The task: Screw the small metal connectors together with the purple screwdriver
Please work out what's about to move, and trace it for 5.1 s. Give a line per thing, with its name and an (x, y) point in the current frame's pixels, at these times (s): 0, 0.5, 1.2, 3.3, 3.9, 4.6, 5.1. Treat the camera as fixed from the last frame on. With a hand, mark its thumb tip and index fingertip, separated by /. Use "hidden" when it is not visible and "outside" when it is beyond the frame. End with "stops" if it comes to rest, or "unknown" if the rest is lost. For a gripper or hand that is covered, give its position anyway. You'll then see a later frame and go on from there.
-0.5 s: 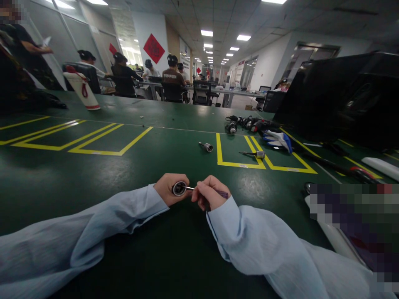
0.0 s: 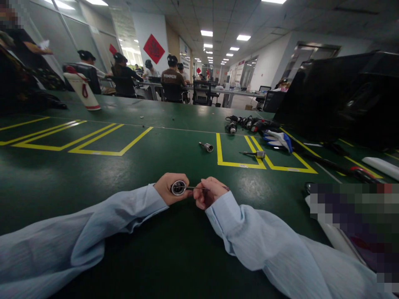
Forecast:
purple screwdriver: (208, 189) (205, 197) (205, 203) hidden (227, 169) (226, 190) (240, 193)
small metal connector: (178, 188) (177, 185) (176, 183) (244, 152) stops
small metal connector: (208, 147) (208, 147) (208, 147) (209, 147) (206, 190) (208, 194) (201, 180)
left hand: (191, 192)/(185, 192) (189, 188)/(183, 189) (193, 189)/(183, 188) (210, 152)/(212, 144) (202, 196)/(210, 187) (201, 202)/(211, 202) (197, 186)/(197, 173)
right hand: (202, 179)/(205, 188) (193, 189)/(192, 199) (192, 197)/(193, 206) (241, 156)/(246, 152) (219, 166)/(221, 166) (219, 186)/(215, 188) (224, 183)/(228, 206)

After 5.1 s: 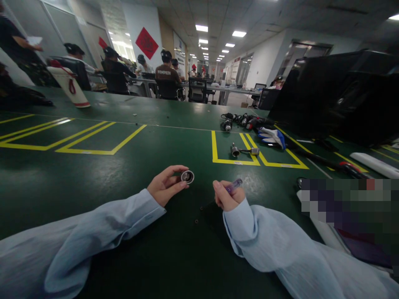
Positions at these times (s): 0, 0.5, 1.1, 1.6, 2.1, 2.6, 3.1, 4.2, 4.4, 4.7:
purple screwdriver: (228, 189) (225, 191) (209, 200) (206, 204) (220, 207) (215, 202) (214, 202) (206, 208) stops
right hand: (213, 180)/(217, 203) (216, 181)/(216, 199) (198, 199)/(198, 206) (195, 201)/(194, 208) (205, 199)/(217, 224) (199, 193)/(211, 216) (203, 199)/(203, 212) (193, 203)/(194, 210) (192, 202)/(192, 209) (191, 202)/(191, 209)

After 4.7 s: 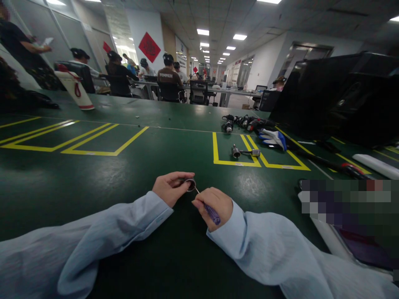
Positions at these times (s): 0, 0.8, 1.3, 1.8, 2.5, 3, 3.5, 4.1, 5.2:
purple screwdriver: (208, 208) (222, 189) (217, 190) (226, 183) (222, 185) (225, 186) (227, 191) (222, 198) (216, 189)
small metal connector: (190, 184) (190, 185) (191, 185) (192, 186) (201, 197) (201, 196) (192, 181) stops
left hand: (193, 183)/(193, 176) (195, 185)/(194, 177) (196, 185)/(195, 177) (196, 186)/(196, 179) (206, 200)/(205, 189) (205, 199)/(205, 189) (195, 185)/(191, 172) (195, 185)/(192, 174) (195, 186)/(193, 174)
right hand: (195, 202)/(194, 209) (206, 188)/(222, 204) (202, 194)/(217, 210) (208, 179)/(216, 199) (204, 183)/(213, 202) (208, 182)/(217, 202) (215, 177)/(220, 198) (204, 193)/(212, 213) (207, 182)/(208, 193)

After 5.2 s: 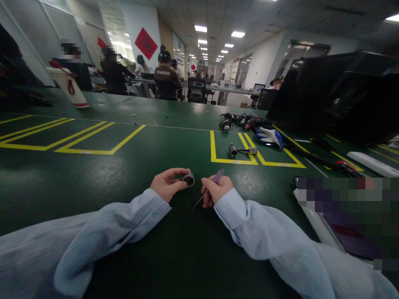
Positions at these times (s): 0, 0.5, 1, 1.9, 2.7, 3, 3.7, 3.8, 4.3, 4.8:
purple screwdriver: (211, 186) (207, 207) (208, 203) (205, 208) (204, 209) (204, 210) (203, 208) (205, 199) (210, 161) (210, 162)
small metal connector: (188, 179) (185, 178) (186, 178) (188, 182) (188, 181) (188, 182) (173, 162) (159, 150) (143, 138) (141, 137)
left hand: (190, 183)/(188, 172) (187, 182)/(185, 170) (189, 182)/(186, 172) (190, 182)/(191, 175) (190, 181)/(191, 176) (189, 182)/(190, 176) (174, 161)/(175, 156) (160, 150)/(161, 145) (143, 139)/(145, 136) (169, 153)/(169, 140)
right hand: (203, 180)/(203, 190) (192, 205)/(195, 216) (197, 198)/(190, 195) (193, 200)/(189, 197) (192, 201)/(188, 198) (193, 202)/(188, 199) (192, 202)/(187, 199) (195, 193)/(190, 190) (206, 159)/(206, 159) (206, 160)/(205, 159)

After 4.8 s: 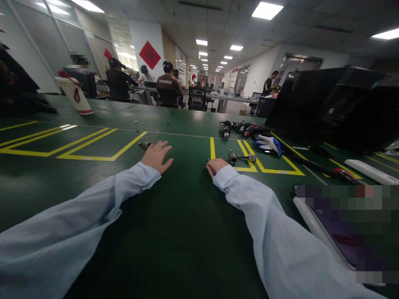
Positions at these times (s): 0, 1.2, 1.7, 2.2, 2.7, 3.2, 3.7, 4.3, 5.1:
purple screwdriver: (211, 169) (211, 170) (216, 183) (209, 199) (205, 193) (206, 195) (206, 201) (206, 199) (205, 202)
small metal connector: (146, 145) (151, 149) (179, 197) (177, 196) stops
left hand: (171, 160)/(171, 148) (157, 154)/(156, 151) (191, 205)/(186, 197) (186, 197)/(182, 198) (185, 197)/(180, 199) (184, 195)/(179, 199) (185, 196)/(181, 200) (186, 197)/(181, 201) (188, 200)/(183, 202)
right hand: (207, 167)/(207, 167) (209, 172)/(206, 168) (210, 170)/(204, 187) (192, 190)/(189, 200) (195, 187)/(191, 194) (194, 189)/(190, 196) (192, 191)/(189, 199) (193, 190)/(191, 199) (191, 192)/(187, 201)

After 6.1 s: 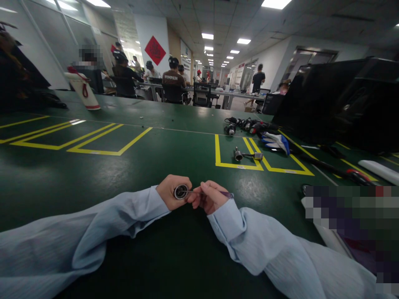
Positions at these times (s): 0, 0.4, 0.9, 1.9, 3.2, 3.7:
purple screwdriver: (213, 194) (209, 208) (211, 203) (215, 200) (218, 172) (229, 163)
small metal connector: (181, 192) (184, 196) (185, 196) (185, 191) (175, 154) (174, 145)
left hand: (192, 197)/(186, 197) (195, 200)/(189, 200) (195, 199)/(189, 200) (195, 194)/(192, 194) (183, 156)/(181, 154) (182, 148)/(177, 138)
right hand: (202, 184)/(198, 192) (194, 197)/(191, 206) (196, 191)/(194, 203) (200, 187)/(196, 201) (211, 163)/(211, 171) (222, 155)/(223, 161)

